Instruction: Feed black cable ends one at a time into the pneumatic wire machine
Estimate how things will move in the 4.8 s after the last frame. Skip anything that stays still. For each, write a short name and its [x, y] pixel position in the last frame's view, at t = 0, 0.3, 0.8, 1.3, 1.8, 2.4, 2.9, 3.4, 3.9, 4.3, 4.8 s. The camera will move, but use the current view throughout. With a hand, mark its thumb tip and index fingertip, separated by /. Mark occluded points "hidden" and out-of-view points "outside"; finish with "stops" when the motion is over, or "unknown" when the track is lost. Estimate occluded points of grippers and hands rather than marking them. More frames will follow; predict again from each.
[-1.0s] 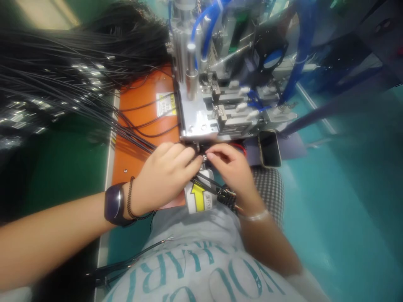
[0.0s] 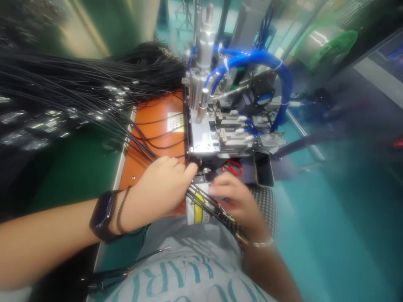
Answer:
bunch of black cables: [198, 197] [195, 190] [199, 192] [197, 189] [197, 190] [199, 194] [197, 191] [198, 193] [198, 190] [200, 193] [201, 193]
left hand: [180, 179]/[186, 178] [182, 176]/[185, 173] [191, 182]/[204, 176] [190, 178]/[194, 178] [190, 178]/[189, 181] [187, 182]/[187, 186] [189, 182]/[192, 182] [188, 180]/[204, 171] [191, 174]/[205, 171] [191, 177]/[205, 172] [191, 179]/[207, 172]
right hand: [212, 196]/[207, 189] [210, 194]/[204, 191] [207, 178]/[203, 176] [213, 180]/[212, 176] [210, 178]/[207, 176] [203, 175]/[198, 181] [205, 174]/[203, 175] [209, 170]/[208, 176] [211, 173]/[210, 177] [210, 173]/[211, 177] [210, 168]/[208, 174]

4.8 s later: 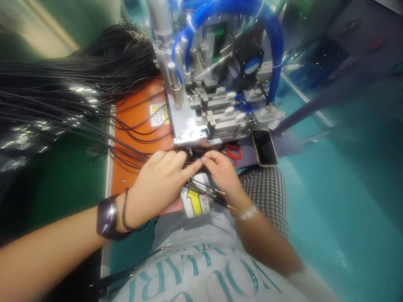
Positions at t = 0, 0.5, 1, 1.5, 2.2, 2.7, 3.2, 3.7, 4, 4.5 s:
bunch of black cables: [196, 186] [196, 189] [194, 204] [195, 194] [198, 189] [198, 190] [200, 192] [198, 190] [195, 190] [193, 185]
black cable: hidden hidden hidden hidden [201, 170] [196, 167] [194, 164] [193, 164] [197, 162] [199, 163]
left hand: [184, 173]/[200, 163] [185, 172]/[191, 166] [176, 181]/[179, 181] [176, 175]/[179, 179] [186, 175]/[197, 165] [184, 178]/[184, 180] [183, 179]/[185, 182] [182, 180]/[185, 180] [181, 174]/[197, 159] [177, 169]/[198, 164]
right hand: [202, 158]/[202, 164] [202, 159]/[200, 160] [204, 162]/[204, 161] [209, 177]/[205, 166] [198, 172]/[194, 170] [202, 171]/[201, 172] [197, 168]/[195, 172] [197, 166]/[197, 167] [201, 163]/[204, 168] [205, 163]/[205, 167]

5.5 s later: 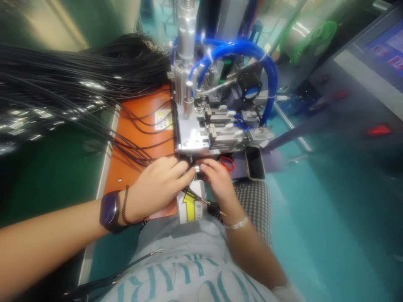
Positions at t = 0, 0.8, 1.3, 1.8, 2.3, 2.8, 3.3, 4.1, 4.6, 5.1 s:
bunch of black cables: [192, 194] [189, 208] [189, 200] [186, 182] [194, 182] [192, 202] [191, 198] [192, 197] [192, 200] [188, 193]
black cable: hidden hidden hidden hidden [195, 163] [198, 177] [194, 172] [192, 172] [195, 169] [196, 169]
left hand: [183, 179]/[193, 171] [173, 185]/[176, 183] [173, 180]/[177, 179] [165, 167]/[171, 167] [177, 173]/[176, 175] [186, 181]/[193, 176] [181, 180]/[181, 182] [178, 181]/[183, 180] [177, 179]/[195, 167] [183, 177]/[197, 171]
right hand: [201, 166]/[197, 164] [202, 167]/[201, 165] [202, 186]/[196, 175] [198, 194]/[190, 190] [210, 173]/[206, 170] [198, 180]/[191, 177] [202, 182]/[197, 178] [199, 170]/[195, 170] [200, 169]/[200, 174] [202, 170]/[200, 173]

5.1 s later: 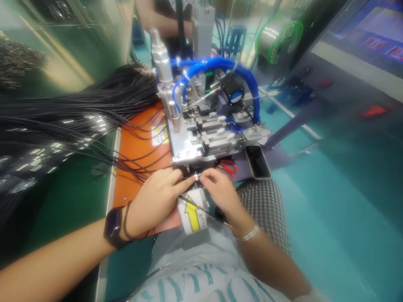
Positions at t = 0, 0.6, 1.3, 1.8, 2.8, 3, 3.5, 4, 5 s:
bunch of black cables: [190, 202] [192, 205] [194, 203] [196, 217] [186, 192] [197, 195] [201, 201] [198, 202] [196, 205]
left hand: [184, 187]/[197, 179] [183, 188]/[197, 177] [179, 190]/[185, 189] [171, 199]/[182, 185] [163, 182]/[169, 180] [173, 191]/[180, 190] [178, 198]/[193, 188] [181, 192]/[183, 193] [178, 192]/[182, 193]
right hand: [202, 178]/[200, 181] [201, 175]/[200, 178] [198, 173]/[199, 178] [200, 177]/[200, 181] [195, 199]/[185, 200] [197, 190]/[187, 187] [203, 189]/[204, 178] [205, 186]/[202, 179] [196, 182]/[191, 185]

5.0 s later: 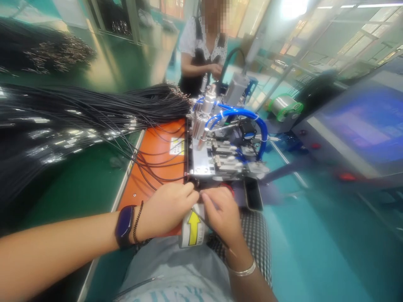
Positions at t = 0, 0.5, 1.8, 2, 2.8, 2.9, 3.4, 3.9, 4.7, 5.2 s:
left hand: [186, 201]/[189, 203] [188, 198]/[201, 192] [187, 195]/[202, 191] [188, 196]/[202, 191] [185, 200]/[203, 192] [183, 202]/[203, 192] [188, 204]/[201, 192] [192, 204]/[201, 192] stops
right hand: [205, 196]/[199, 197] [207, 193]/[203, 197] [210, 194]/[206, 195] [208, 194]/[205, 197] [207, 190]/[206, 192] [206, 191]/[206, 194] stops

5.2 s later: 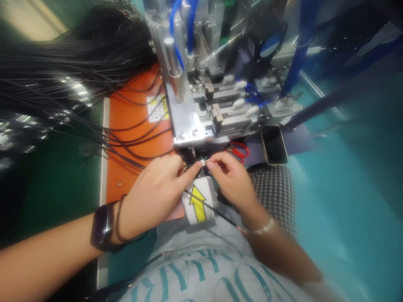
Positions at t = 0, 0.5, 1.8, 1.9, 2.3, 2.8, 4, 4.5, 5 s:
bunch of black cables: [196, 199] [197, 195] [198, 193] [198, 196] [198, 211] [195, 189] hidden hidden hidden
black cable: hidden hidden hidden hidden hidden hidden [196, 172] [197, 171] [200, 164]
left hand: [190, 183]/[201, 163] [189, 180]/[200, 165] [185, 175]/[189, 170] [182, 178]/[182, 177] [174, 188]/[180, 179] [165, 169]/[174, 170] [189, 179]/[198, 175] [190, 181]/[197, 174] [183, 174]/[199, 163]
right hand: [210, 163]/[208, 166] [209, 159]/[207, 159] [209, 159]/[209, 163] [207, 160]/[208, 163] [222, 185]/[216, 177] [220, 223]/[203, 231] [211, 173]/[207, 177] [205, 172]/[201, 169] [205, 165]/[207, 169]

